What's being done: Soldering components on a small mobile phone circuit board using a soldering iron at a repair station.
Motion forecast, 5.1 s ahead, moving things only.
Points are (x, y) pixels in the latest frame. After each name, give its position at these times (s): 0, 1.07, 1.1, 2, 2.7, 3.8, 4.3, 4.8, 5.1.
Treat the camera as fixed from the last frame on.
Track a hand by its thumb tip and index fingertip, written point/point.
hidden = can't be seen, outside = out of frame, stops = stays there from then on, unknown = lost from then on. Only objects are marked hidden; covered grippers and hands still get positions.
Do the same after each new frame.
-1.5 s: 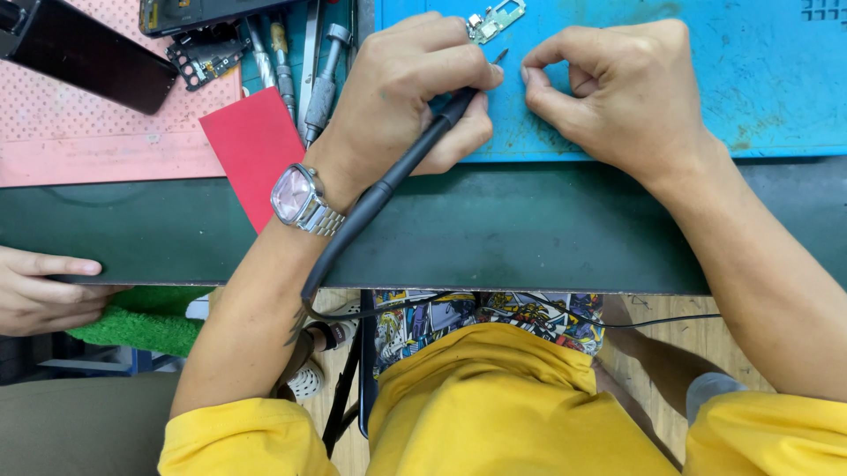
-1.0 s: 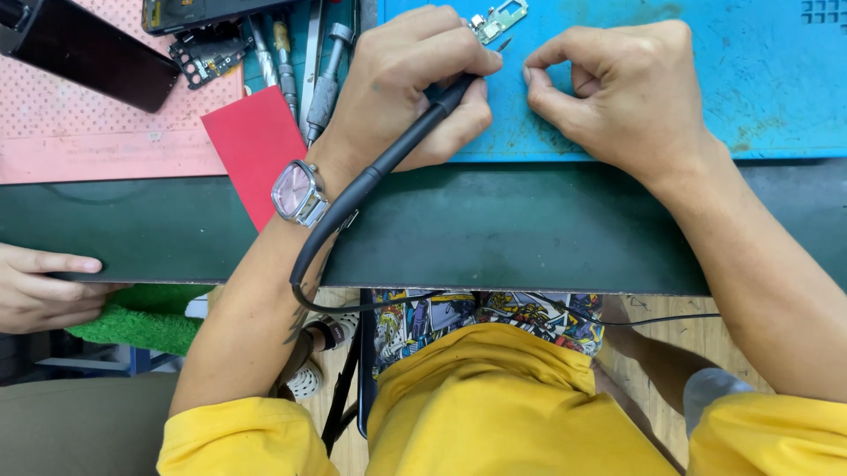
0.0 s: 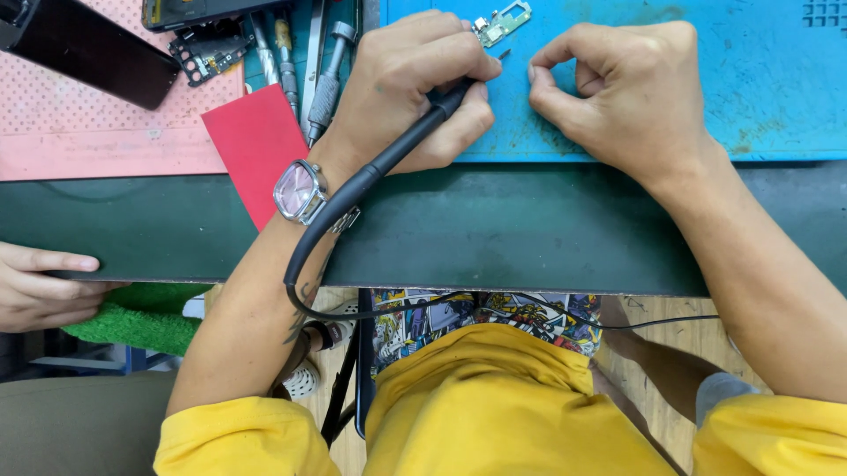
black soldering iron: (417, 132) (418, 133) (418, 133) (448, 172) (418, 129) (415, 131) (408, 86) (428, 102) (426, 94)
left hand: (485, 79)/(487, 81) (484, 80)/(489, 85) (485, 81)/(489, 85) (493, 104)/(484, 110) (482, 78)/(487, 80) (482, 71)/(485, 72) (488, 24)/(474, 15) (454, 47)/(464, 25) (463, 21)/(460, 14)
right hand: (541, 67)/(544, 75) (541, 71)/(544, 78) (542, 72)/(543, 79) (542, 76)/(540, 79) (544, 71)/(544, 77) (537, 93)/(536, 76) (557, 57)/(558, 60) (550, 42)/(540, 29) (541, 39)/(533, 37)

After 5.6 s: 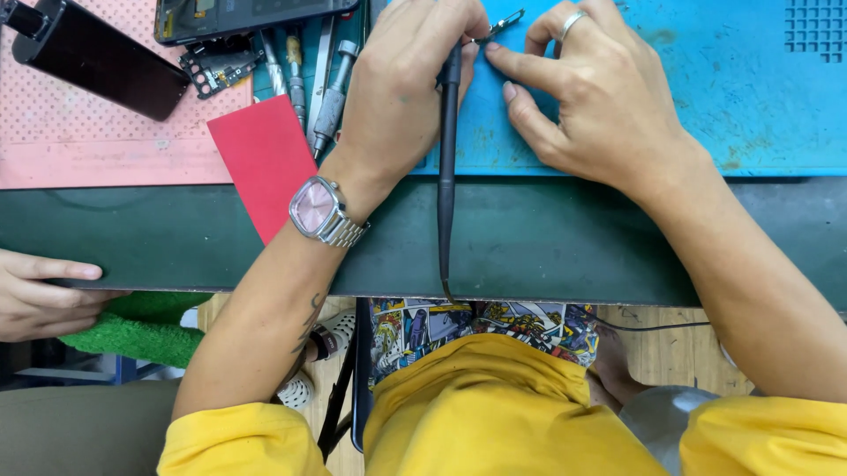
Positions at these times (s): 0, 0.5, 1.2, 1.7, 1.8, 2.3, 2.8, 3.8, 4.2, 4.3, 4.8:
black soldering iron: (449, 126) (448, 122) (448, 126) (458, 103) (458, 104) (482, 113) (449, 102) (469, 112) (429, 94) (430, 94) (408, 86)
small green circuit board: (494, 29) (489, 18) (499, 35) (505, 44) (506, 44) (486, 53) (466, 33) (499, 31) (512, 31) (518, 26) (527, 18)
thin solder wire: hidden hidden hidden hidden hidden hidden (549, 120) (554, 71) (556, 49) (568, 35) outside
left hand: (459, 34)/(475, 41) (456, 29)/(472, 41) (458, 34)/(477, 43) (467, 42)/(479, 53) (465, 44)/(480, 53) (491, 67)/(506, 47) (522, 55)/(526, 24) (540, 83)/(521, 75) (461, 24)/(478, 48) (466, 26)/(479, 49) (439, 11)/(453, 32)
right hand: (509, 83)/(492, 50) (533, 81)/(515, 63) (604, 70)/(582, 29) (627, 56)/(589, 19) (632, 47)/(599, 14) (587, 88)/(608, 80) (535, 79)/(539, 78) (561, 66)/(560, 77) (580, 48)/(583, 59) (601, 32)/(603, 43) outside/(666, 8)

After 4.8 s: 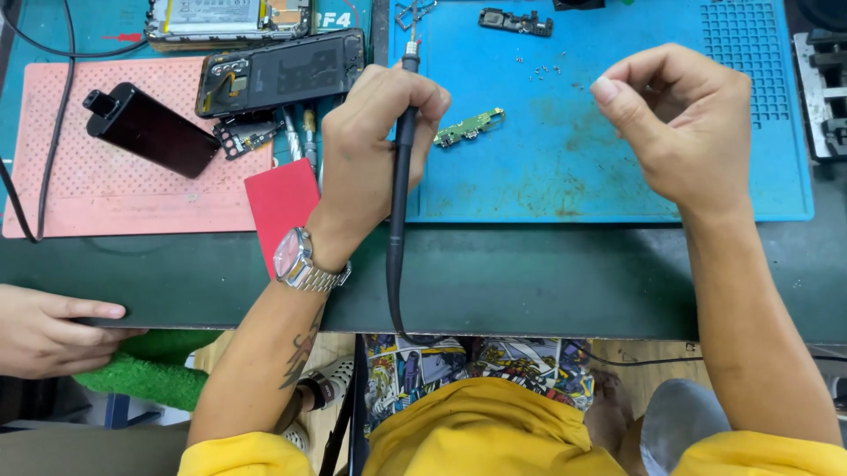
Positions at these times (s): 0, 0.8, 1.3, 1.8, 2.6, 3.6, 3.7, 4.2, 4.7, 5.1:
black soldering iron: (402, 156) (473, 205) (455, 194) (467, 199) (450, 181) (460, 194) (461, 190) (449, 167) (459, 180) (459, 193)
small green circuit board: (470, 127) (470, 127) (487, 116) (485, 118) (482, 121) (488, 118) (490, 116) (483, 121) (491, 120) (491, 118)
left hand: (426, 100)/(436, 118) (498, 159)/(504, 175) (486, 149)/(492, 167) (514, 167)/(505, 173) (490, 142)/(481, 157) (496, 148)/(485, 167) (494, 144)/(486, 165) (461, 122)/(464, 136) (458, 129)/(477, 144) (459, 154)/(474, 163)
right hand: (602, 80)/(606, 95) (589, 71)/(556, 83) (578, 98)/(557, 124) (518, 162)/(524, 178) (507, 158)/(508, 149) (510, 161)/(508, 154) (508, 162)/(506, 151) (517, 137)/(520, 138) (506, 136)/(511, 135) (510, 132)/(512, 130)

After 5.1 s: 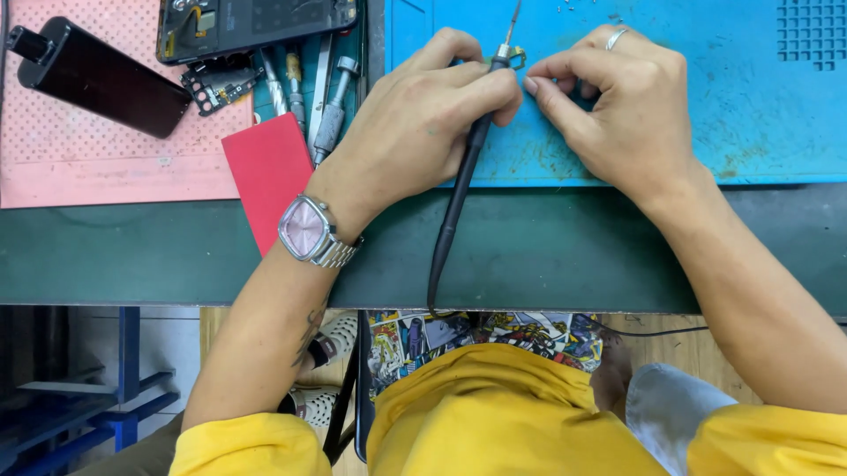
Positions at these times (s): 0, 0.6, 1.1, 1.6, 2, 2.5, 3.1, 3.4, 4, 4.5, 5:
black soldering iron: (471, 152) (473, 136) (413, 122) (416, 136) (419, 152) (412, 154) (416, 154) (416, 154) (410, 152) (396, 143) (409, 149)
small green circuit board: (513, 57) (519, 56) (499, 61) (496, 57) (492, 59) (488, 65) stops
left hand: (472, 104)/(490, 116) (482, 100)/(496, 103) (479, 69)/(487, 19) (486, 92)/(495, 82) (482, 107)/(496, 97) (478, 104)/(483, 99) (483, 105)/(486, 100) (481, 108)/(487, 105) (479, 112)/(485, 103) (466, 104)/(478, 101) (474, 114)/(483, 103)

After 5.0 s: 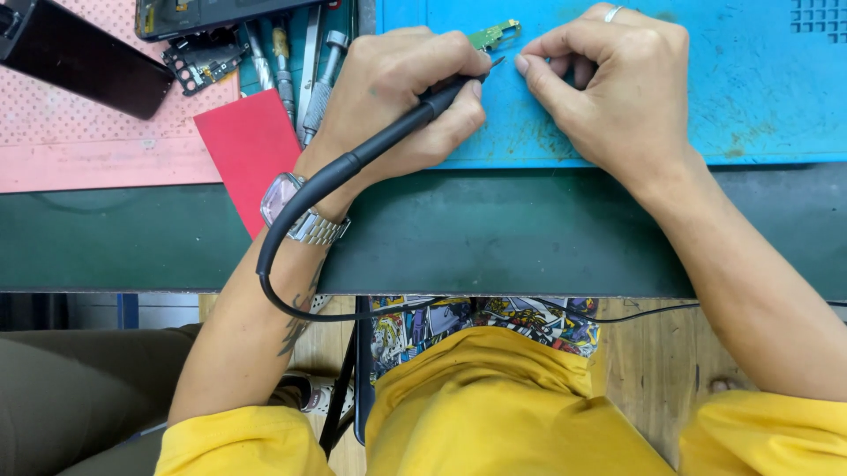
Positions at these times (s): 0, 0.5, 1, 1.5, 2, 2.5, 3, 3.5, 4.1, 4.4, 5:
black soldering iron: (402, 127) (407, 127) (405, 132) (407, 134) (408, 136) (415, 141) (401, 130) (403, 132) (399, 133) (406, 134) (409, 134)

